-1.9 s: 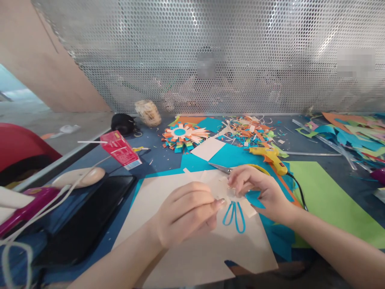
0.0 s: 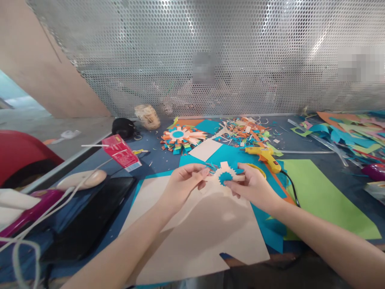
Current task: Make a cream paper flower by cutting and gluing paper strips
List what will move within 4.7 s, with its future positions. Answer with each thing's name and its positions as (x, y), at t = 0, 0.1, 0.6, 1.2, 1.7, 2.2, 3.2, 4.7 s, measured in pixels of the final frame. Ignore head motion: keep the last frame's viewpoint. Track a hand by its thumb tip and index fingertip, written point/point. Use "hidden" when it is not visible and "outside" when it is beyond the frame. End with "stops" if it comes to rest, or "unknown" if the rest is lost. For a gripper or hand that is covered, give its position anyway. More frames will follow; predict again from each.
cream paper flower with blue center and loops: (225, 177) (225, 177) (224, 178) (221, 179) (206, 161) (203, 161) stops
yellow hot glue gun: (264, 156) (264, 156) (264, 156) (264, 156) (263, 151) (261, 151) (248, 144) (236, 157)
left hand: (209, 170)/(209, 173) (212, 173)/(212, 167) (217, 178)/(213, 165) (221, 185)/(219, 168) (211, 170)/(203, 166) (207, 167)/(201, 167) (200, 163)/(198, 166) (206, 166)/(201, 168)
right hand: (223, 183)/(230, 172) (224, 183)/(229, 168) (223, 186)/(228, 177) (239, 175)/(224, 174) (256, 153)/(272, 156) (259, 155)/(266, 157) (246, 156)/(262, 143) (244, 166)/(246, 160)

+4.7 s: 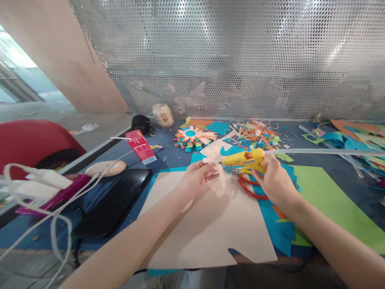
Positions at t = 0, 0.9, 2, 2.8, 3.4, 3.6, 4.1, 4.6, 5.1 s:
cream paper flower with blue center and loops: (215, 159) (216, 158) (217, 156) (233, 174) (236, 173) (233, 176) (233, 181) (237, 175) (239, 181)
yellow hot glue gun: (248, 159) (249, 156) (269, 155) (276, 162) stops
left hand: (218, 164)/(213, 167) (215, 160)/(212, 164) (213, 161)/(211, 162) (228, 181)/(228, 173) (230, 192)/(221, 156) (232, 194)/(225, 157) (234, 194)/(227, 160) (232, 200)/(236, 174) (231, 194)/(234, 180)
right hand: (255, 168)/(257, 162) (256, 166)/(262, 162) (271, 161)/(279, 154) (245, 170)/(251, 176) (247, 170)/(253, 176) (246, 175)/(253, 182) (243, 179)/(250, 184) (243, 171)/(249, 177) (239, 176)/(248, 183)

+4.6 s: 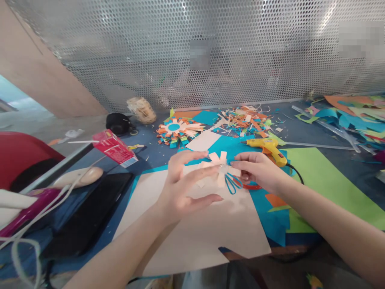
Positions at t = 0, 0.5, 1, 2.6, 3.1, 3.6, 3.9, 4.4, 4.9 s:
cream paper flower with blue center and loops: (222, 169) (225, 174) (215, 169) (218, 197) (218, 195) (218, 194) (217, 195) (217, 178) (238, 140)
left hand: (219, 196)/(219, 168) (217, 190)/(219, 175) (210, 168)/(201, 163) (198, 205)/(190, 219) unknown
right hand: (228, 162)/(237, 168) (225, 169)/(236, 175) (223, 172)/(226, 169) (247, 203)/(230, 201) (246, 199)/(229, 197) (246, 198)/(228, 196) (246, 200)/(229, 198) (233, 179)/(227, 180) (244, 144)/(249, 148)

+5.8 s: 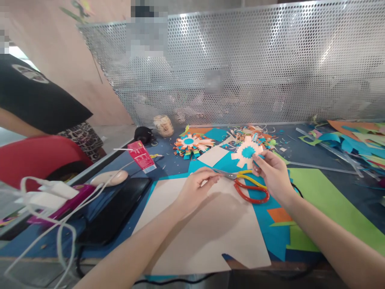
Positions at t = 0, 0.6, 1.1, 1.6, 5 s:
cream paper flower with blue center and loops: (248, 153) (249, 151) (247, 153) (246, 153) (235, 164)
left hand: (217, 178)/(223, 177) (211, 173)/(211, 172) (208, 167)/(206, 173) (216, 181)/(211, 179) unknown
right hand: (252, 156)/(257, 160) (253, 153)/(256, 158) (251, 155)/(254, 159) (252, 154)/(254, 159) (242, 165)/(245, 168)

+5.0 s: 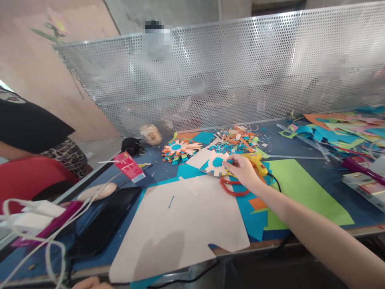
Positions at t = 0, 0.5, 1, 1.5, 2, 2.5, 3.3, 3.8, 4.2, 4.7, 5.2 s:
cream paper flower with blue center and loops: (217, 162) (215, 164) (213, 166) (217, 172) (211, 180) (211, 183) stops
right hand: (223, 163)/(227, 165) (221, 164)/(226, 166) (219, 167)/(223, 167) (229, 171)/(221, 173) (225, 183)/(220, 186) (221, 183)/(220, 185) (222, 185)/(219, 185) (222, 188)/(219, 189) (222, 188)/(218, 187) stops

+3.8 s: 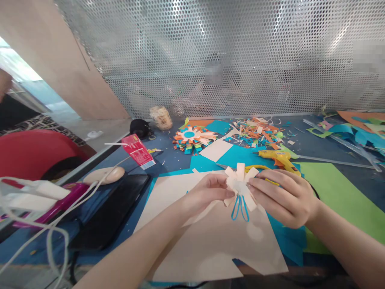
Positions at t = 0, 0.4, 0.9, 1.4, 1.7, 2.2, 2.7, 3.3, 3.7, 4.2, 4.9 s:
cream paper flower with blue center and loops: (240, 188) (239, 186) (239, 187) (239, 184) (239, 185) (242, 167) (236, 174) (233, 181) (233, 181) (234, 180) (236, 174)
left hand: (238, 194)/(239, 194) (238, 196)/(237, 194) (236, 196)/(237, 193) (237, 193)/(237, 194) (238, 192)/(237, 193) (211, 158)/(224, 160) (220, 163)/(221, 154) (226, 168)/(224, 160) (227, 168)/(225, 161) (231, 172)/(226, 160) (221, 162)/(218, 155)
right hand: (260, 195)/(254, 195) (259, 195)/(253, 193) (258, 194)/(252, 192) (257, 192)/(252, 190) (257, 191)/(250, 190) (257, 166)/(254, 167) (241, 177)/(247, 177) (239, 183)/(244, 181) (240, 182)/(245, 182) (240, 181)/(247, 182) (242, 177)/(248, 176)

